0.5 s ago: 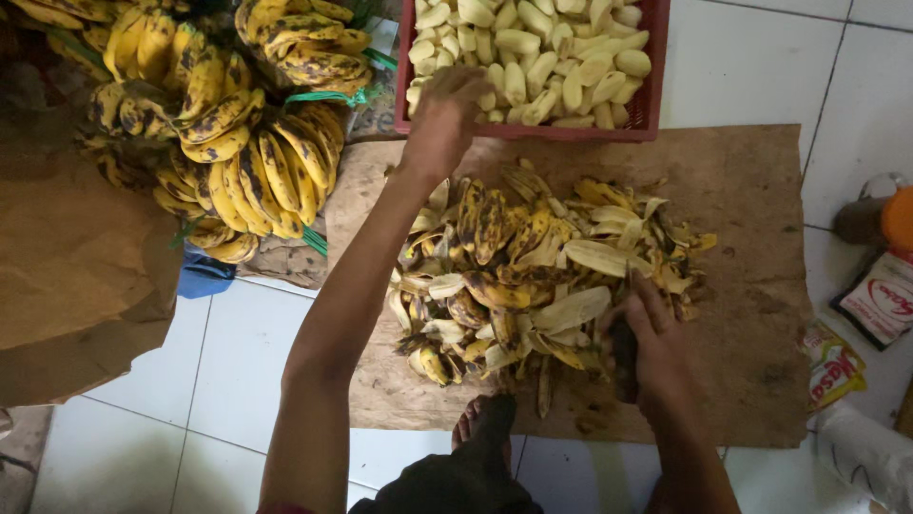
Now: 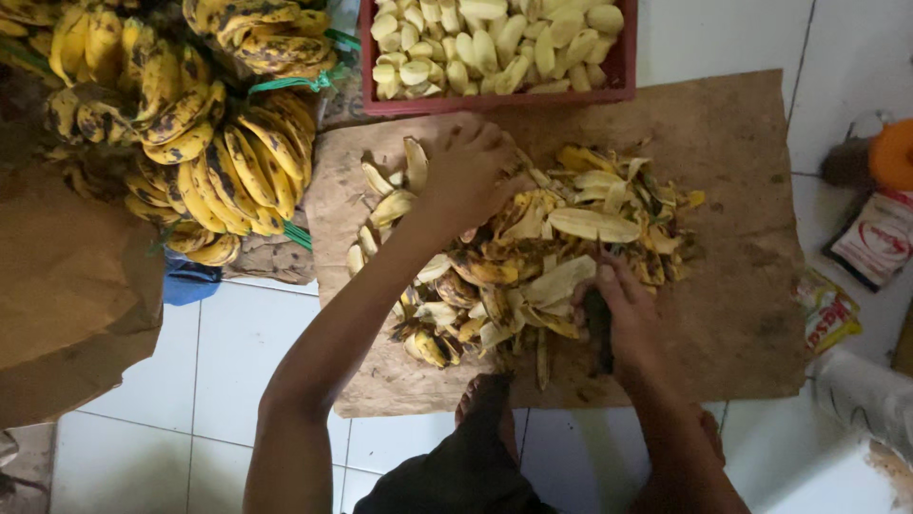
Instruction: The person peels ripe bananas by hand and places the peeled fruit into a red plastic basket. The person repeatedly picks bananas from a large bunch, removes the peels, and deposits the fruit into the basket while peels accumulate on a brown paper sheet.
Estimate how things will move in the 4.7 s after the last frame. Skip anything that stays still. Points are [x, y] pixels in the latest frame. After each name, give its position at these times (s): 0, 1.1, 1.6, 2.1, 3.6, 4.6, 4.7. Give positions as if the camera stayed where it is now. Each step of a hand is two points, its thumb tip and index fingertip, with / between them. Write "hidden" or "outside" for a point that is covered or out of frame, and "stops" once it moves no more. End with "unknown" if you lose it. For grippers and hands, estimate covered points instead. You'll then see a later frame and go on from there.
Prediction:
dark-handled knife: [599, 303] [517, 291] [492, 286] [480, 273] [514, 320] [545, 281] [554, 283]
ripe yellow banana: [499, 214] [475, 269] [441, 229] [436, 238] [414, 245] [457, 213] [489, 215]
left hand: [518, 184]/[504, 153] [477, 283]/[466, 248] [434, 246]/[432, 212] [445, 260]/[424, 214] [422, 250]/[412, 228] [445, 221]/[462, 192] [480, 222]/[491, 194]
right hand: [606, 267]/[592, 251] [524, 261]/[508, 272] [493, 258]/[490, 214] [483, 237]/[459, 228] [507, 282]/[510, 263] [549, 257]/[531, 226] [563, 260]/[549, 227]

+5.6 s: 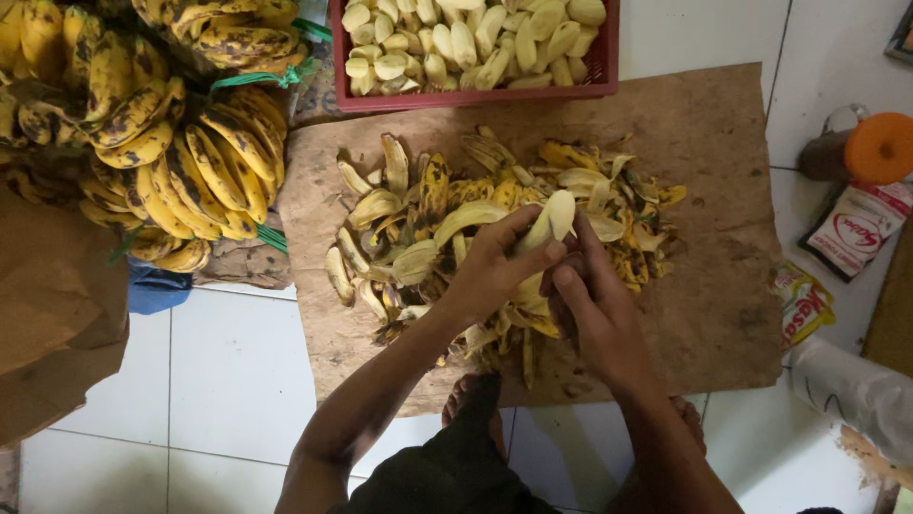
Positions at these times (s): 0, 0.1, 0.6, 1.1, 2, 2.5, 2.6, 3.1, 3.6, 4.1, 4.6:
dark-handled knife: [565, 286] [567, 284] [600, 237] [572, 253] [567, 239] [564, 245] [562, 241] [620, 258] [616, 278] [578, 298] [497, 239]
ripe yellow banana: [551, 224] [554, 223] [564, 122] [562, 170] [556, 155] [561, 169] [562, 173] hidden hidden hidden hidden
brown-spotted yellow banana: [434, 187] [434, 187] [434, 187] [434, 187] [434, 187] [434, 187] [434, 187] [434, 187] [451, 180] [469, 172] [473, 230]
left hand: [555, 249]/[563, 228] [556, 247]/[565, 229] [557, 131]/[562, 104] [557, 193]/[574, 162] [552, 172]/[560, 131] [553, 191]/[563, 155] [556, 189]/[564, 158] [466, 83]/[482, 40] [460, 176]/[462, 154] [488, 186]/[474, 144] [481, 239]/[474, 195]
right hand: [563, 269]/[578, 214] [563, 258]/[574, 206] [610, 197]/[625, 150] [572, 218]/[597, 168] [573, 205]/[594, 154] [567, 210]/[574, 175] [569, 209]/[575, 174] [627, 236]/[630, 205] [629, 251]/[611, 232] [592, 265]/[569, 252] [494, 252]/[503, 201]

